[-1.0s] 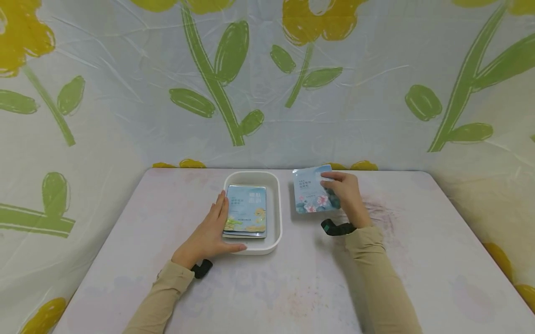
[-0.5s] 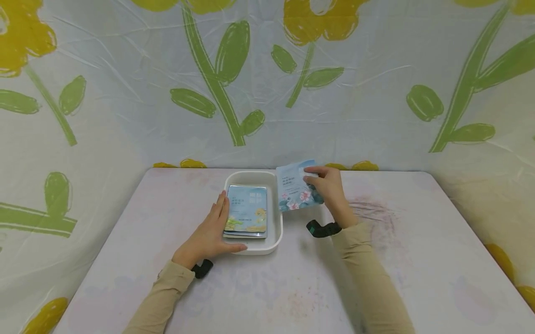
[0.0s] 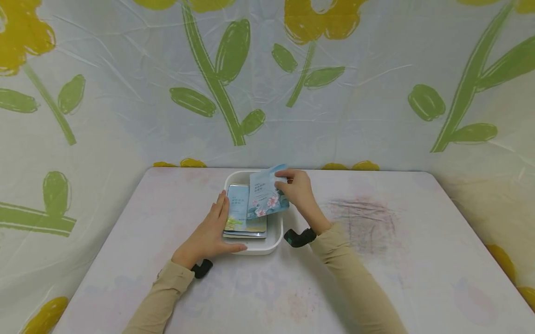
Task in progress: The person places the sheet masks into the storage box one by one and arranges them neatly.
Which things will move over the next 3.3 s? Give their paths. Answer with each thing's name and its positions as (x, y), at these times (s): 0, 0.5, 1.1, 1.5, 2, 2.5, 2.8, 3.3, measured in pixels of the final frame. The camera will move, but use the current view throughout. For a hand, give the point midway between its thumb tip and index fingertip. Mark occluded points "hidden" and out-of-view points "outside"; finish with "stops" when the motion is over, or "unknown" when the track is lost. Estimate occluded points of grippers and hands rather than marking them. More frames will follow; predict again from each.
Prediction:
blue sheet mask packet with pink flowers: (268, 192) (246, 199) (244, 204) (245, 206) stops
right hand: (285, 179) (264, 188) (261, 194) (263, 200) (267, 194) (259, 196) (261, 190) unknown

